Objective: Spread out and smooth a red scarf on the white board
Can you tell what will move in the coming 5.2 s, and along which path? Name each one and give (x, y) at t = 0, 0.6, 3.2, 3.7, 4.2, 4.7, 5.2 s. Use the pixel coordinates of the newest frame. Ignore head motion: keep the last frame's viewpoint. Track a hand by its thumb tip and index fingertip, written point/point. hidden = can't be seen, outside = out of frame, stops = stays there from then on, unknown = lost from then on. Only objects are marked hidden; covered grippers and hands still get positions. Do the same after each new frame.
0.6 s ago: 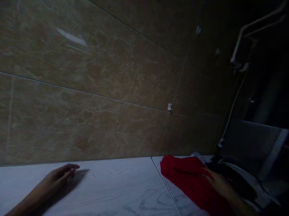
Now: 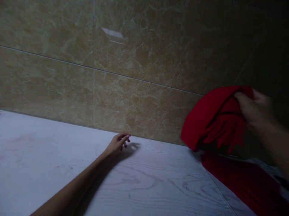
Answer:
red fringed scarf: (204, 171) (139, 155) (90, 138) stops
red fringed scarf: (242, 180) (242, 180) (242, 180) (242, 180) (186, 150) (154, 152) (152, 153)
left hand: (130, 136)/(130, 136) (136, 142)/(138, 137) unknown

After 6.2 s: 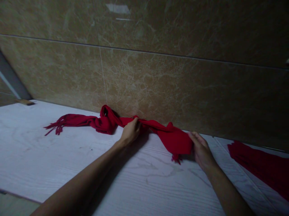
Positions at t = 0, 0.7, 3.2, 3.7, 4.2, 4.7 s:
red fringed scarf: (165, 133) (158, 128) (92, 108) (91, 116) stops
red fringed scarf: (262, 166) (262, 166) (262, 166) (262, 166) (252, 160) (194, 141)
left hand: (140, 123)/(142, 122) (153, 139)/(158, 128) (108, 111)/(103, 103) (120, 114)/(118, 106) (128, 118)/(130, 116) (144, 128)/(146, 120)
right hand: (189, 132)/(190, 137) (177, 135)/(167, 137) unknown

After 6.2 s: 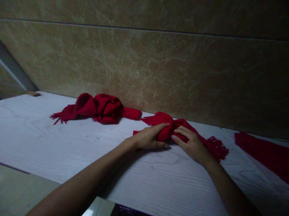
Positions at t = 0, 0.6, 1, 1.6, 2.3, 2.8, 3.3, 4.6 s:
red fringed scarf: (178, 130) (150, 120) (146, 122) (161, 123) (147, 117) (93, 94) (89, 100) (89, 100)
left hand: (167, 146)/(169, 124) (135, 105)/(134, 106) (140, 105)/(138, 108) (149, 128)/(151, 125) (137, 100)/(138, 103) (108, 93)/(105, 96) (124, 101)/(123, 99) (123, 104)/(120, 101)
right hand: (173, 136)/(170, 134) (183, 138)/(184, 138) (186, 130)/(185, 136) (193, 125)/(191, 130) (199, 122)/(197, 126) stops

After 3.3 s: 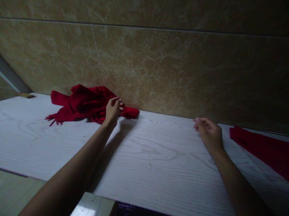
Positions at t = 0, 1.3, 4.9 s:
red fringed scarf: (263, 148) (263, 148) (188, 138)
left hand: (121, 101)/(119, 98) (120, 104)/(117, 101) (171, 153)/(181, 131)

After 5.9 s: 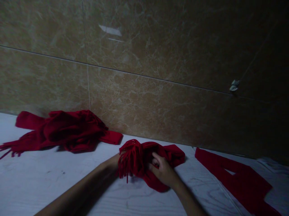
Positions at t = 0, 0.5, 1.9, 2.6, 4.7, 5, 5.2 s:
red fringed scarf: (149, 161) (149, 163) (149, 160) (151, 160) (146, 152) (140, 151) (135, 150)
left hand: (135, 153)/(134, 156) (134, 146)/(136, 144) (137, 158)/(141, 157) (136, 160)/(138, 155) (128, 137)/(127, 146) unknown
right hand: (147, 163)/(146, 158) (148, 160)/(148, 164) (142, 172)/(143, 164) (142, 168)/(140, 167) (170, 145)/(169, 144) (168, 145)/(166, 142) (157, 153)/(155, 152)

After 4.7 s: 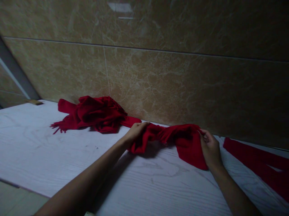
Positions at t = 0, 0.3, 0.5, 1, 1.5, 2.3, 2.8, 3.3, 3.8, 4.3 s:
red fringed scarf: (169, 137) (162, 135) (158, 135) (161, 138) (142, 109) (129, 119) stops
red fringed scarf: (264, 165) (264, 165) (264, 165) (264, 165) (264, 165) (264, 165) (264, 165) (264, 165) (264, 165) (275, 173)
right hand: (196, 132)/(194, 131) (192, 131)/(189, 129) (180, 139)/(177, 138) (175, 142)/(172, 143) (180, 139)/(176, 139) (182, 138)/(180, 135) (223, 139)/(226, 141) unknown

